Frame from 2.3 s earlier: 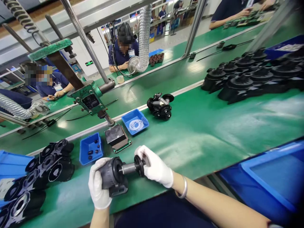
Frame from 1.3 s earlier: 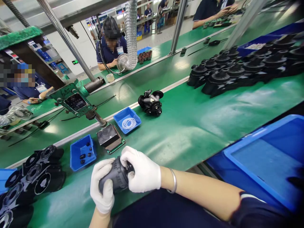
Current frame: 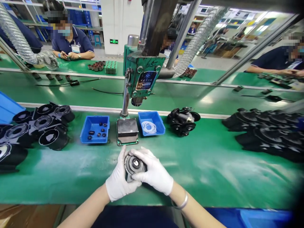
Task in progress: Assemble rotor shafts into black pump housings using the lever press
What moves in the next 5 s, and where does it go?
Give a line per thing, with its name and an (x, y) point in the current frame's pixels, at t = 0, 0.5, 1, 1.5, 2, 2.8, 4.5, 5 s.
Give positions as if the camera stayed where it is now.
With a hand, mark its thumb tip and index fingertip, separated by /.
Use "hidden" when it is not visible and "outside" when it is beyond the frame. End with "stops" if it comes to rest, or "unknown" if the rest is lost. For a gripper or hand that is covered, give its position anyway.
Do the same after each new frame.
black pump housing: (134, 168) (134, 168) (136, 168) (136, 168) (135, 167) hidden (137, 165) (143, 169)
rotor shaft with black impeller: (135, 163) (135, 163) (136, 162) (138, 162) (136, 162) hidden (136, 159) (143, 163)
white O-ring: hidden hidden hidden hidden (147, 125) (139, 157) (136, 159) (142, 164)
right hand: (132, 177)/(130, 152) (139, 178)/(136, 156) (166, 159)/(153, 150) (153, 164)/(144, 153) (148, 130)/(149, 128) (147, 150)/(144, 152) (165, 156)/(153, 154) (150, 169)/(146, 156)

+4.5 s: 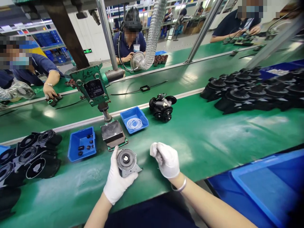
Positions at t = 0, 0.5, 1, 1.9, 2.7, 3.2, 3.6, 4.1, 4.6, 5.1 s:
black pump housing: (127, 164) (128, 167) (126, 158) (129, 161) (137, 160) (128, 165) (130, 162) (129, 166) (127, 161) (131, 161)
rotor shaft with black impeller: (126, 158) (127, 161) (127, 153) (129, 155) (141, 153) (128, 160) (129, 157) (127, 160) (126, 154) (130, 157)
left hand: (134, 171)/(116, 147) (124, 168)/(122, 153) (134, 164)/(118, 145) (133, 175)/(117, 153) (114, 170)/(111, 155) (128, 178)/(114, 151) (136, 168)/(118, 145) (121, 167)/(120, 153) (131, 155)/(127, 143) (134, 163)/(120, 145)
right hand: (146, 147)/(138, 148) (134, 165)/(127, 154) (138, 156)/(131, 147) (128, 181)/(121, 164) (136, 170)/(128, 162) (135, 175)/(126, 156) (141, 156)/(135, 143) (134, 163)/(127, 152) (127, 160)/(122, 152) (160, 140)/(149, 146)

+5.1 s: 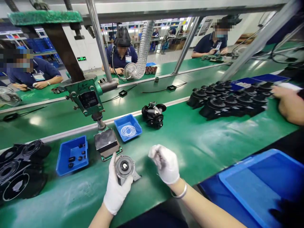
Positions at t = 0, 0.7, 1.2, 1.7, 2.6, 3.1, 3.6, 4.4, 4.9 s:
black pump housing: (126, 171) (123, 172) (124, 171) (125, 170) (119, 173) (119, 174) (120, 172) (115, 174) (115, 175)
rotor shaft with black impeller: (124, 167) (122, 167) (123, 166) (123, 165) (118, 168) (119, 169) (120, 167) hidden hidden
white O-ring: (124, 167) hidden hidden (124, 166) (118, 168) (118, 169) (120, 167) hidden hidden
black pump cover with nozzle: hidden hidden outside (232, 154) (140, 160) (143, 162) (139, 158) (117, 166) (118, 165)
right hand: (153, 148)/(143, 154) (174, 151)/(165, 153) outside (244, 155)/(239, 160) (140, 165)/(140, 163) (143, 167)/(146, 147) (139, 160)/(136, 151) (118, 169)/(112, 155) (118, 169)/(112, 155)

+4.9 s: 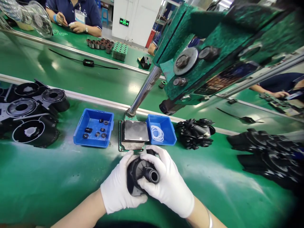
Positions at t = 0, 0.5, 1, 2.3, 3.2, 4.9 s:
black pump housing: (135, 179) (140, 183) (147, 138) (144, 129) (130, 192) (183, 194)
black pump cover with nozzle: (145, 174) (146, 173) (151, 128) (149, 118) (134, 182) (185, 190)
left hand: (142, 194)/(134, 151) (141, 189)/(150, 165) (155, 150)/(149, 116) (152, 141)/(144, 108) (123, 202)/(129, 163) (175, 188)/(164, 151)
right hand: (142, 176)/(142, 157) (141, 174)/(143, 147) unknown

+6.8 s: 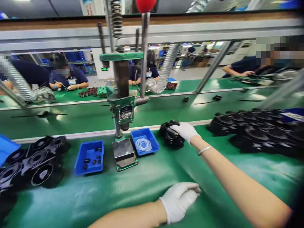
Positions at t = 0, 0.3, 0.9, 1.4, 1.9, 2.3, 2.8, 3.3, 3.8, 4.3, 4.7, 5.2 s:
rotor shaft with black impeller: (175, 126) (191, 119) (138, 181) (134, 183) (135, 184) (135, 192) (120, 189) (124, 176) (123, 171) (125, 170) (124, 173) (123, 174)
left hand: (196, 193)/(199, 186) (196, 194)/(194, 183) (137, 188)/(136, 184) (130, 188)/(132, 183) (132, 186)/(132, 185) (133, 190)/(131, 194) (116, 185)/(116, 187) (99, 149)/(100, 148) (97, 150)/(98, 148) (112, 178)/(109, 172) (114, 178)/(110, 171) (113, 180)/(108, 173)
right hand: (170, 126)/(171, 129) (183, 116)/(185, 116) (144, 198)/(136, 171) (144, 196)/(137, 169) (145, 194)/(139, 170) (145, 200)/(139, 187) (126, 198)/(120, 191) (132, 180)/(130, 172) (133, 175)/(131, 168) (131, 173)/(133, 164) (132, 176)/(133, 164) (132, 179)/(132, 167)

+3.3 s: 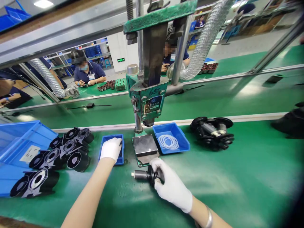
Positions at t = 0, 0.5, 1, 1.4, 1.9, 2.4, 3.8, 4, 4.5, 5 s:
rotor shaft with black impeller: (147, 175) (146, 170) (148, 169) (147, 172) (146, 173) (151, 175) (151, 169) (155, 170) (178, 189) (178, 216)
small black bushing: hidden hidden (126, 172) (129, 172) (127, 172) (132, 172) (138, 165) (142, 166) (160, 181) (156, 208)
black pump housing: (78, 161) (78, 161) (78, 161) (78, 161) (78, 161) (78, 161) (76, 161) (89, 182) (131, 201) (134, 201)
left hand: (119, 144)/(120, 142) (118, 144)/(119, 142) (134, 175)/(131, 169) (137, 175)/(132, 168) (135, 178)/(130, 169) (131, 169)/(133, 165) (76, 168)/(72, 166) (95, 181)/(89, 186) (141, 206)/(138, 205) (118, 185)/(127, 179)
right hand: (157, 181)/(154, 172) (157, 176)/(155, 168) (155, 174)/(158, 164) (156, 177)/(157, 165) (157, 180)/(156, 167) (165, 187)/(165, 178) (158, 173)/(161, 164) (163, 174)/(166, 164) (196, 202)/(187, 179) (192, 226)/(201, 218)

